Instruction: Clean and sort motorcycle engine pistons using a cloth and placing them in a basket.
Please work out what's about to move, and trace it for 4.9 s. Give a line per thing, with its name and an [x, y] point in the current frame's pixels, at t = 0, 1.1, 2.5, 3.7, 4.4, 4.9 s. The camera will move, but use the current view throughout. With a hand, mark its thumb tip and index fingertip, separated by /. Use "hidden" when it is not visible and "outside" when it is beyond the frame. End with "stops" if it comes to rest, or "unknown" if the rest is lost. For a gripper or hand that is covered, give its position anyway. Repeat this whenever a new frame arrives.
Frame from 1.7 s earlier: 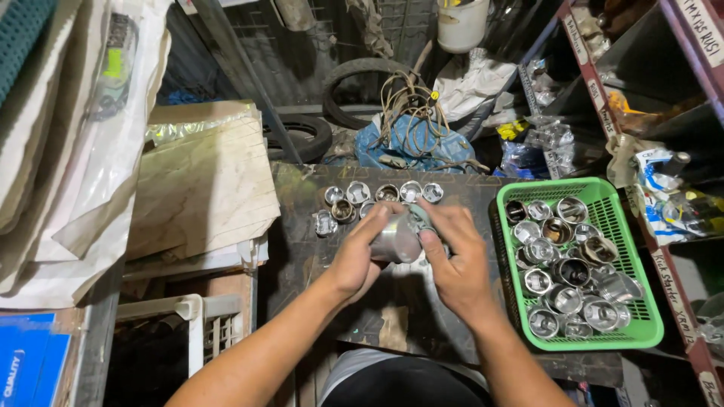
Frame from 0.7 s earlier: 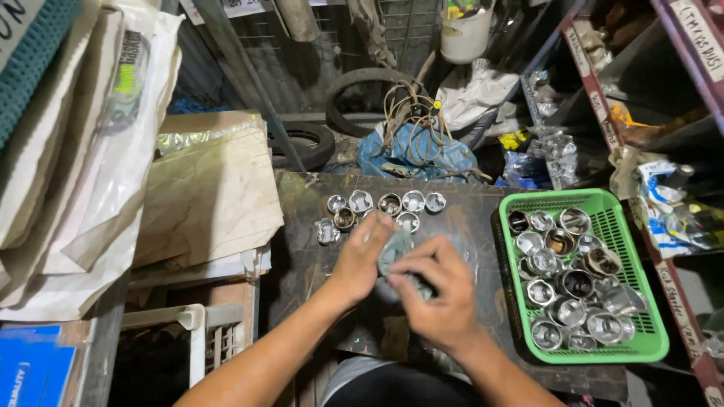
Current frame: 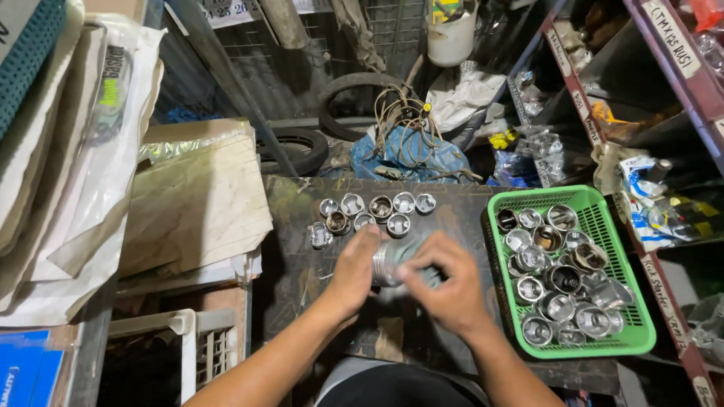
grey-green cloth: [416, 260] [488, 261] [447, 247] [457, 264] [451, 265] [451, 246]
silver engine piston: [388, 263] [445, 261] [427, 248] hidden hidden hidden
left hand: [372, 235]/[388, 242] [420, 236]/[441, 245] [433, 245]/[430, 240] [440, 246]/[444, 253] [441, 246]/[451, 247] [446, 241]/[443, 214]
right hand: [398, 274]/[408, 276] [475, 270]/[478, 266] [448, 253]/[448, 244] [452, 272]/[454, 252] [434, 267]/[444, 241] [458, 259]/[454, 240]

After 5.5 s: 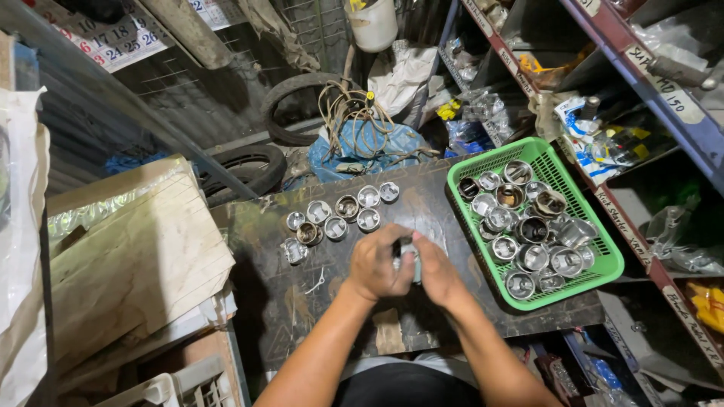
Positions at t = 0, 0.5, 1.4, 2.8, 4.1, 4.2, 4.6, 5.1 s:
grey-green cloth: [416, 267] [445, 266] [510, 199] [421, 225] [363, 232] [357, 221] [379, 178] [339, 215]
silver engine piston: [403, 253] [427, 241] [506, 185] [480, 183] stops
silver engine piston: [368, 219] [368, 219] [368, 219] [368, 219] [354, 216] [346, 204] [346, 204] [335, 231]
left hand: [412, 255]/[410, 231] [428, 241]/[426, 220] [498, 195]/[490, 173] [407, 226]/[406, 213] [343, 217]/[343, 216] [338, 201]/[336, 199] [364, 203]/[351, 198] [323, 201]/[331, 208]
right hand: [408, 231]/[393, 233] [444, 226]/[432, 262] [514, 188]/[522, 181] [416, 220]/[415, 203] [360, 219]/[361, 220] [354, 207]/[352, 210] [393, 178]/[402, 160] [354, 218]/[349, 215]

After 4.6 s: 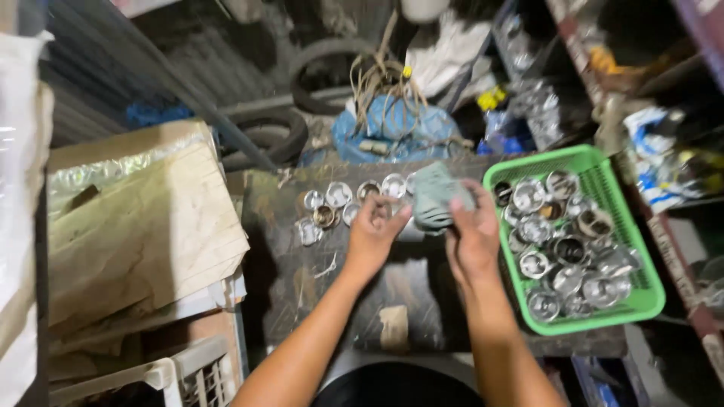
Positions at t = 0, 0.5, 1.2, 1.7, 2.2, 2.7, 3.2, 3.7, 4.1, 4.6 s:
grey-green cloth: [436, 196] [394, 234] [380, 234] [379, 232] [375, 236] [388, 230] [358, 248] [338, 273] [364, 239] [366, 255]
silver engine piston: [388, 211] [374, 240] hidden hidden hidden [356, 233] [357, 235] [357, 236] [358, 237] hidden
left hand: [410, 216]/[396, 207] [371, 210]/[373, 214] [369, 230]/[363, 237] [361, 225]/[356, 226] [354, 226]/[347, 222] [354, 211]/[358, 198] [364, 227]/[374, 226] [353, 217]/[360, 221] [350, 212]/[354, 220] [362, 224]/[386, 241]
right hand: [454, 200]/[465, 180] [409, 240]/[406, 237] [392, 232]/[380, 217] [378, 243]/[372, 223] [359, 263]/[368, 218] [371, 243]/[379, 219] [362, 251]/[362, 211] [338, 301]/[342, 272] [364, 252]/[374, 216] [364, 260]/[365, 253]

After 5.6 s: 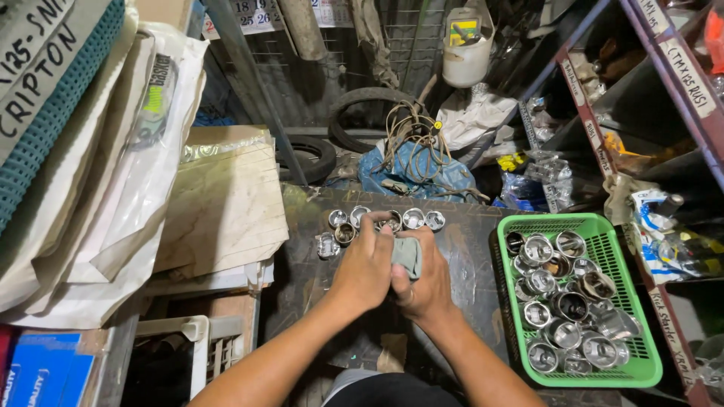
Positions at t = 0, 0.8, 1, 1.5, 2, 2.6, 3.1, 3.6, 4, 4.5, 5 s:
grey-green cloth: [406, 256] [411, 274] [418, 273] [423, 252] [418, 279] [438, 311] [454, 299] [440, 339] [461, 324] [470, 309] [472, 311]
silver engine piston: hidden hidden hidden hidden hidden hidden [440, 291] [439, 306] [439, 321] [445, 320] [452, 319]
left hand: [384, 233]/[389, 217] [398, 238]/[412, 252] [403, 250]/[401, 220] [403, 274]/[409, 227] [405, 245]/[413, 270] [430, 297]/[455, 242] [436, 277]/[431, 277] [436, 335]/[469, 279] [443, 307]/[455, 254] [452, 312]/[459, 265] [456, 296]/[467, 265]
right hand: [390, 270]/[401, 232] [397, 284]/[414, 241] [421, 265]/[410, 248] [419, 251]/[442, 224] [401, 276]/[418, 257] [425, 270]/[426, 250] [441, 312]/[456, 270] [458, 299]/[443, 293] [459, 325]/[445, 285] [465, 311]/[466, 300] [466, 318]/[463, 290]

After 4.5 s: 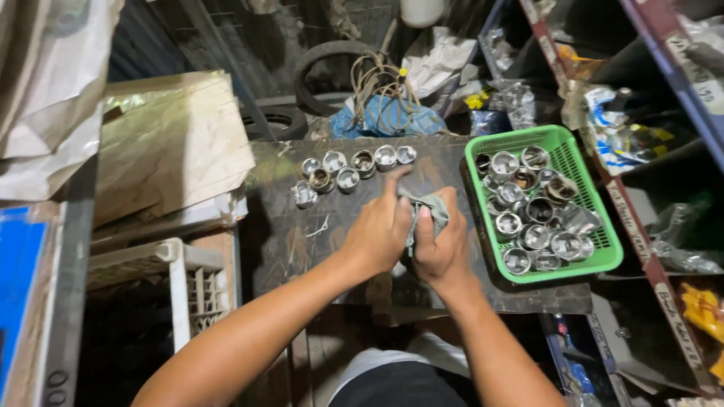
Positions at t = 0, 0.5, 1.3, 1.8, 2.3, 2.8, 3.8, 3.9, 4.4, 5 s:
grey-green cloth: [427, 211] [429, 215] [416, 292] [387, 214] [388, 210] [381, 258] [379, 272] [386, 271] [395, 212] [379, 268]
silver engine piston: [403, 222] [410, 223] hidden hidden hidden hidden hidden hidden [384, 214] hidden
left hand: [403, 206]/[409, 169] [409, 198]/[420, 174] [395, 248]/[424, 198] [377, 199]/[388, 213] [381, 192]/[391, 173] [380, 213]/[395, 164] [390, 219]/[386, 180] [384, 227]/[404, 171] [388, 184]/[389, 214] [375, 230]/[392, 186]
right hand: [420, 211]/[423, 207] [421, 217]/[422, 201] [421, 206]/[407, 205] [376, 223]/[394, 192] [399, 194]/[386, 182] [390, 183]/[384, 186] [395, 190]/[380, 196] [398, 185]/[381, 201] [380, 235]/[396, 189] [399, 191]/[380, 204]

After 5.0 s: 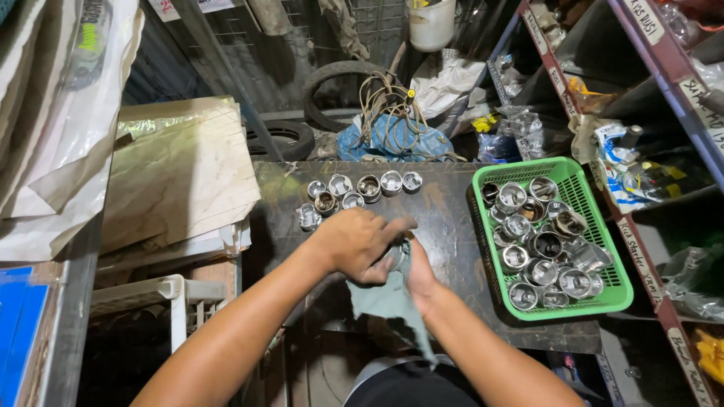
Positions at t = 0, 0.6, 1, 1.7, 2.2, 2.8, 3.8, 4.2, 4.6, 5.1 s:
grey-green cloth: [390, 298] [410, 236] [405, 260] [417, 231] [399, 298] [432, 255] [461, 253] [451, 265] [450, 257] [441, 268]
silver engine piston: hidden hidden hidden [399, 242] [397, 239] [428, 235] [434, 257] [429, 266] [424, 259] [421, 257]
left hand: [388, 262]/[407, 216] [392, 221]/[397, 226] [402, 232]/[403, 206] [399, 220]/[402, 248] [406, 239]/[398, 188] [438, 251]/[427, 225] [432, 287]/[437, 244] [432, 279]/[443, 241] [431, 274]/[437, 237] [427, 281]/[433, 244]
right hand: [413, 221]/[393, 232] [396, 248]/[411, 220] [418, 226]/[400, 238] [402, 256]/[419, 220] [426, 226]/[405, 231] [440, 251]/[433, 234] [444, 290]/[462, 252] [422, 295]/[432, 274] [424, 289]/[434, 269] [415, 291]/[426, 278]

